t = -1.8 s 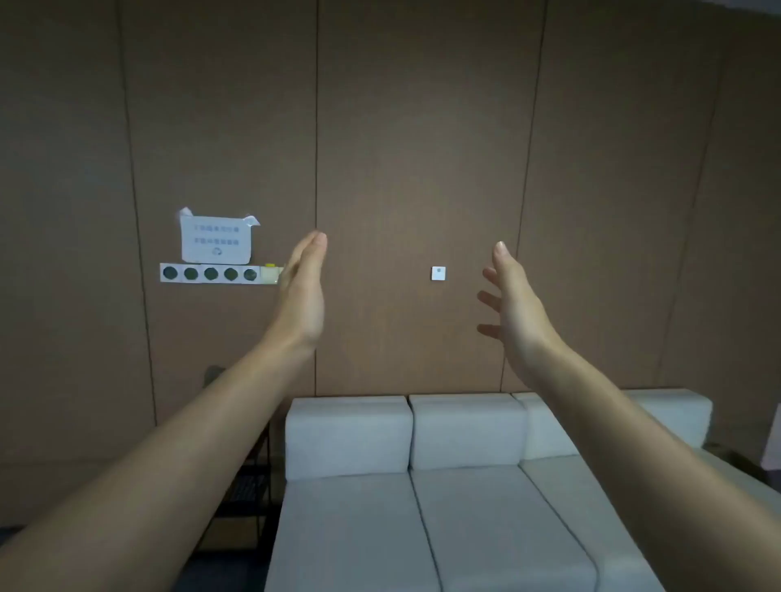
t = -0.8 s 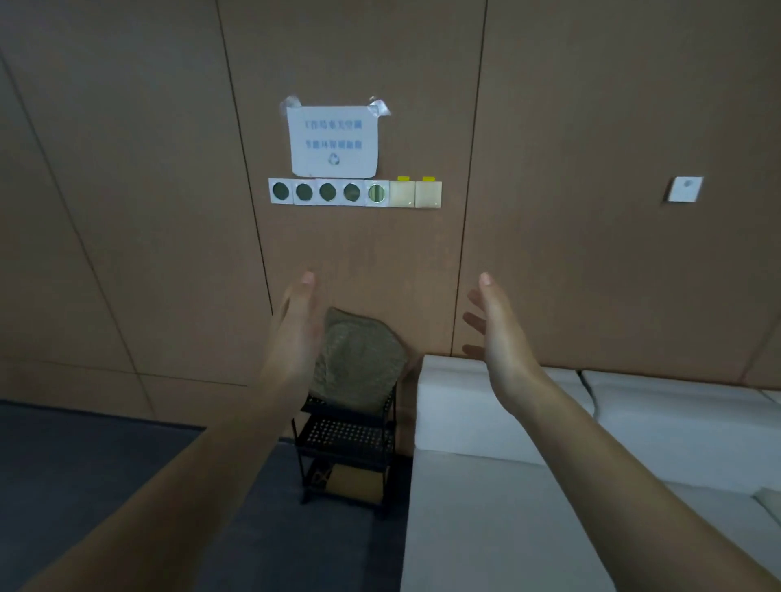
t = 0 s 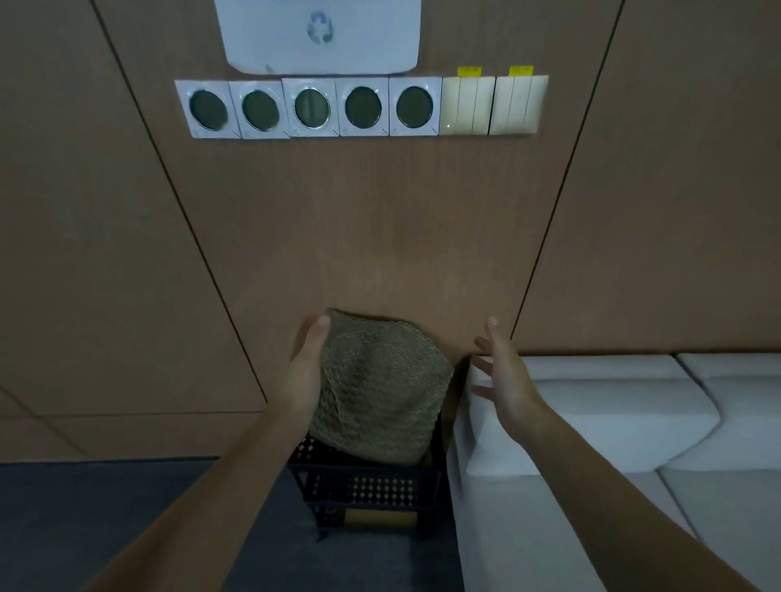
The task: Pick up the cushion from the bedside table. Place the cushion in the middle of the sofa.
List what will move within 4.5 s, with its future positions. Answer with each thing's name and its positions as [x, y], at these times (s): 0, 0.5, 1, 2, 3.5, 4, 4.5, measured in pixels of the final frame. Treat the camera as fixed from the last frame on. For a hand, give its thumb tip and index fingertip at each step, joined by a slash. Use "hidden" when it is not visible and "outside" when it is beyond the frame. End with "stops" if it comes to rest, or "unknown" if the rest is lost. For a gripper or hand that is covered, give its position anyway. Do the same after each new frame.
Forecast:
green knitted cushion: [379, 387] [379, 387] [383, 382] [371, 334] outside outside outside
left hand: [325, 317]/[323, 308] [353, 316]/[341, 329] [355, 360]/[335, 349] [323, 318]/[308, 326] outside outside outside
right hand: [492, 319]/[478, 323] [449, 323]/[442, 337] [440, 356]/[444, 370] [435, 317]/[441, 312] outside outside outside

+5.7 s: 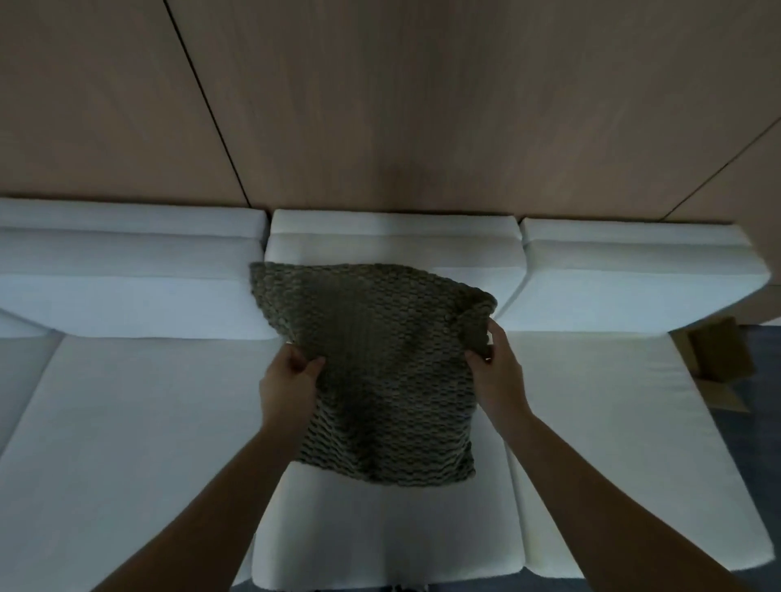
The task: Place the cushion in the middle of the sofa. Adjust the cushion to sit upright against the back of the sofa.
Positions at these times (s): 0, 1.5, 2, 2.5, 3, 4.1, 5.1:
green knitted cushion: [384, 370] [396, 335] [398, 325] [397, 323] [397, 321] [399, 320] [402, 316]
left hand: [319, 360]/[308, 375] [327, 271]/[327, 275] [324, 264]/[328, 269] [329, 261]/[310, 251] [412, 303]/[420, 273] [457, 299]/[478, 276] [378, 362]/[342, 344]
right hand: [469, 351]/[480, 316] [474, 277]/[481, 291] [481, 268]/[480, 270] [477, 270]/[494, 258] [403, 370]/[421, 340] [433, 366]/[453, 363] [335, 340]/[312, 327]

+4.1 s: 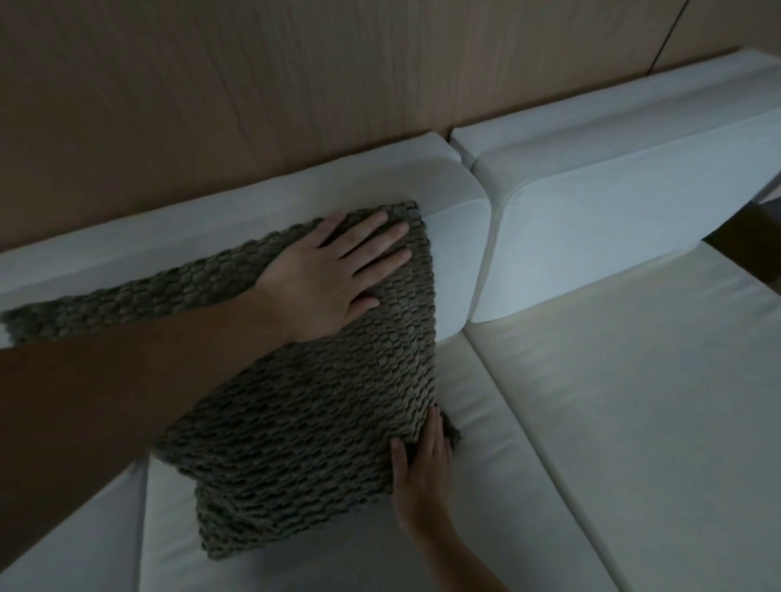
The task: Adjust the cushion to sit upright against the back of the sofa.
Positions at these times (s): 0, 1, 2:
green knitted cushion: [299, 378] [294, 370] [214, 412]
left hand: [383, 298]/[405, 241] [289, 473]/[217, 461] [152, 447]/[40, 439]
right hand: [396, 435]/[431, 407] [162, 480]/[99, 474] [70, 384]/[75, 250]

